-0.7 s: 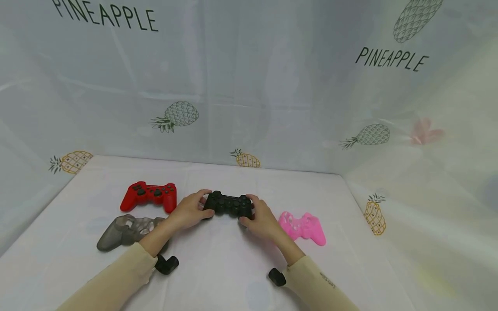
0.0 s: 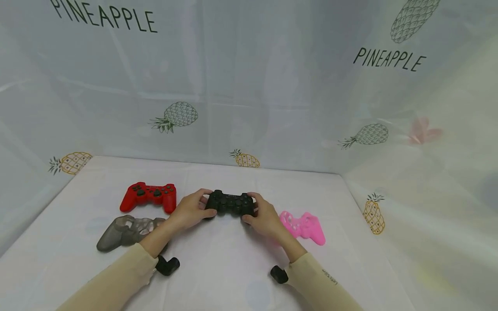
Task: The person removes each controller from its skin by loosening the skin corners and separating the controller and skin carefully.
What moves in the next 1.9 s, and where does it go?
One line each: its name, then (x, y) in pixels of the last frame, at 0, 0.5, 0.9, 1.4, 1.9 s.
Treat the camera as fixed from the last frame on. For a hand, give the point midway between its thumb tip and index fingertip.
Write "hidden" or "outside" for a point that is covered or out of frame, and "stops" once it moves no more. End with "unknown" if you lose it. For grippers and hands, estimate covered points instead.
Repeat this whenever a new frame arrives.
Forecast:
black game controller: (231, 204) (245, 196) (264, 194) (280, 193) (289, 195)
left hand: (213, 204) (228, 197) (249, 196) (265, 195) (274, 197)
right hand: (246, 207) (262, 199) (283, 197) (299, 196) (306, 197)

